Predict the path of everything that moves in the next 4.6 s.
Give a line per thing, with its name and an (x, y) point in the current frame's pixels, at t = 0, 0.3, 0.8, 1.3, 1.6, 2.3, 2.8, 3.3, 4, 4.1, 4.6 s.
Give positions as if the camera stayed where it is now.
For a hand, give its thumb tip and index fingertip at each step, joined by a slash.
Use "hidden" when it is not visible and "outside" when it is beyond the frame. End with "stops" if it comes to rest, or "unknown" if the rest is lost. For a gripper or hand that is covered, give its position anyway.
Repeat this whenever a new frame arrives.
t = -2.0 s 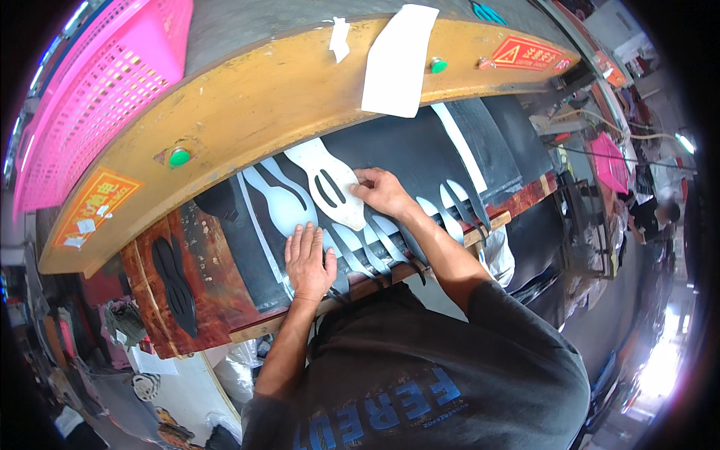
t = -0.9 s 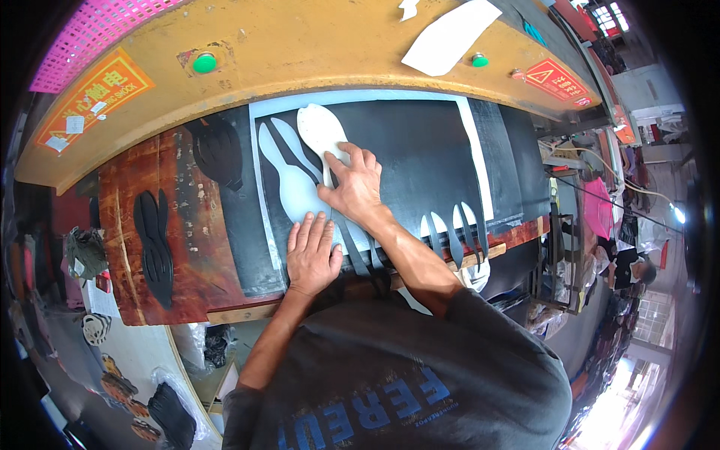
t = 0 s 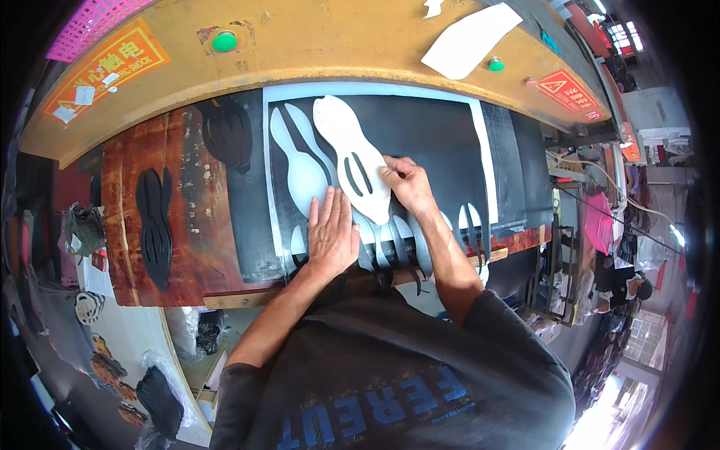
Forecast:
white cutting die: (353, 157) (353, 157) (347, 159) (348, 159) (348, 158) (351, 158) (346, 150) (347, 147) (348, 143) (349, 140) (351, 153)
left hand: (357, 229)/(344, 195) (354, 228)/(344, 196) (349, 227)/(330, 185) (359, 223)/(329, 178) (372, 231)/(335, 184) (375, 221)/(340, 179) (332, 194)/(327, 173) (334, 197)/(330, 171) (335, 194)/(330, 171) (331, 196)/(327, 173) (334, 208)/(324, 178)
right hand: (381, 170)/(381, 159) (384, 171)/(382, 160) (374, 169)/(371, 160) (373, 172)/(374, 159) (372, 175)/(378, 164) (379, 185)/(380, 174) (331, 163)/(341, 125) (335, 165)/(344, 128) (337, 161)/(346, 123) (341, 150)/(352, 120) (389, 176)/(387, 174)

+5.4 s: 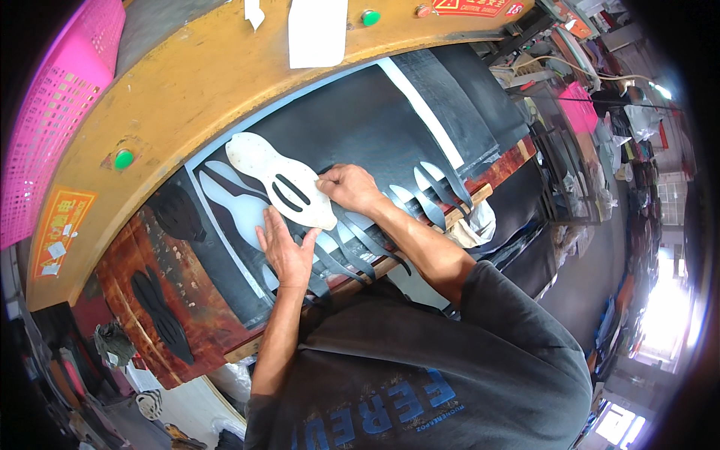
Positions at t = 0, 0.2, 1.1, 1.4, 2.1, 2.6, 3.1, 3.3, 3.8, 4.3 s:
white cutting die: (280, 179) (280, 179) (291, 173) (294, 170) (283, 179) stops
red wooden sliding press table: (290, 202) (290, 202) (290, 202) (290, 202) (290, 202) (290, 202) (290, 202) (290, 202) (290, 202) (321, 196)
left hand: (316, 231)/(271, 206) (311, 233)/(271, 206) (266, 210)/(271, 193) (266, 200)/(272, 191) (281, 215)/(269, 194) (272, 217)/(260, 194) (274, 216)/(262, 193) (271, 219)/(264, 198) (265, 233)/(260, 220) (323, 284)/(322, 277)
right hand: (319, 184)/(320, 183) (320, 183)/(323, 182) (327, 178)/(329, 168) (330, 172)/(332, 165) (341, 236)/(329, 179) (324, 233)/(326, 191) (326, 229)/(324, 191) (328, 235)/(332, 188) (352, 190)/(350, 170) (397, 168)/(415, 140)

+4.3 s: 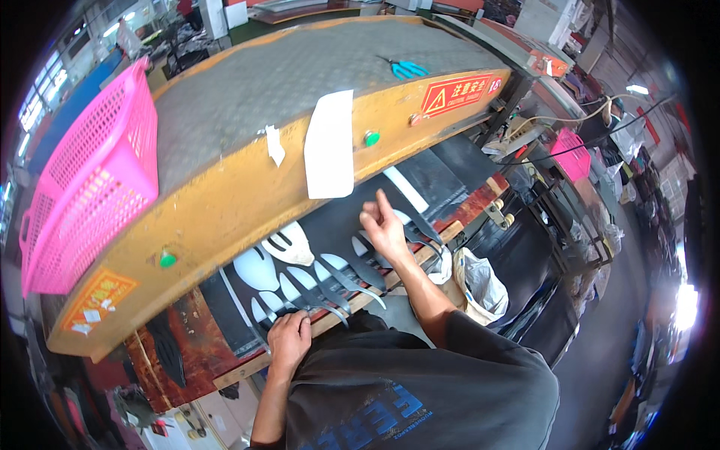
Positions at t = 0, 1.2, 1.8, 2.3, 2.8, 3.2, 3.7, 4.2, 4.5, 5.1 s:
white cutting die: (282, 235) (282, 235) (352, 304) (352, 293) (357, 284) (353, 284) (370, 283) (363, 289) (365, 292) (356, 294)
red wooden sliding press table: (306, 244) (321, 293) (356, 333) stops
black slotted leather cutout: hidden hidden hidden (366, 348) (292, 449) outside (256, 448) stops
left hand: (305, 320)/(305, 314) (354, 349)/(349, 345) (387, 378)/(375, 374) (381, 365)/(380, 364) (280, 442)/(285, 435) outside (270, 436)/(257, 432) (288, 415)/(275, 409) (310, 420)/(301, 411) (392, 351)/(380, 331)
right hand: (365, 214)/(381, 192) (387, 289)/(387, 270) (374, 335)/(353, 311) (374, 325)/(354, 304) (382, 318)/(356, 299) (377, 322)/(354, 308) (402, 334)/(387, 301) (389, 339)/(378, 313) (416, 319)/(416, 297) (419, 325)/(408, 318)

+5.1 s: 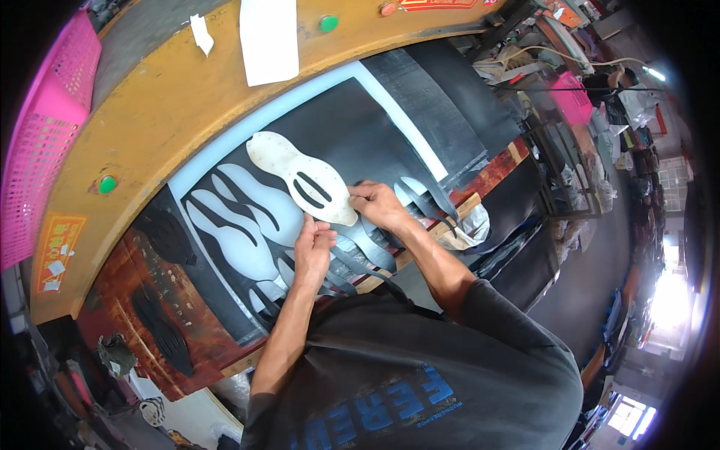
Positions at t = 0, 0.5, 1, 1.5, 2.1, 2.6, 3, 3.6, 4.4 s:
white cutting die: (302, 178) (313, 174) (292, 152) (292, 152) (292, 152) (292, 152) (310, 167) (342, 155) (338, 154)
red wooden sliding press table: (287, 208) (287, 208) (280, 185) (264, 144) (268, 159) (277, 174) (293, 208) stops
black slotted leather cutout: hidden hidden hidden hidden hidden hidden hidden (317, 198) (173, 343)
left hand: (322, 229)/(311, 207) (328, 232)/(312, 209) (315, 242)/(312, 229) (285, 183)/(277, 178) (277, 168)/(267, 161) (315, 190)/(310, 191) (350, 233)/(342, 239) (351, 234)/(348, 239) (204, 365)/(220, 377)
right hand: (353, 199)/(341, 191) (354, 200)/(347, 193) (358, 179)/(352, 176) (322, 68)/(343, 40) (318, 140)/(322, 140) (299, 164)/(297, 126) (315, 198)/(300, 163) (347, 177)/(323, 157) (344, 167)/(329, 150)

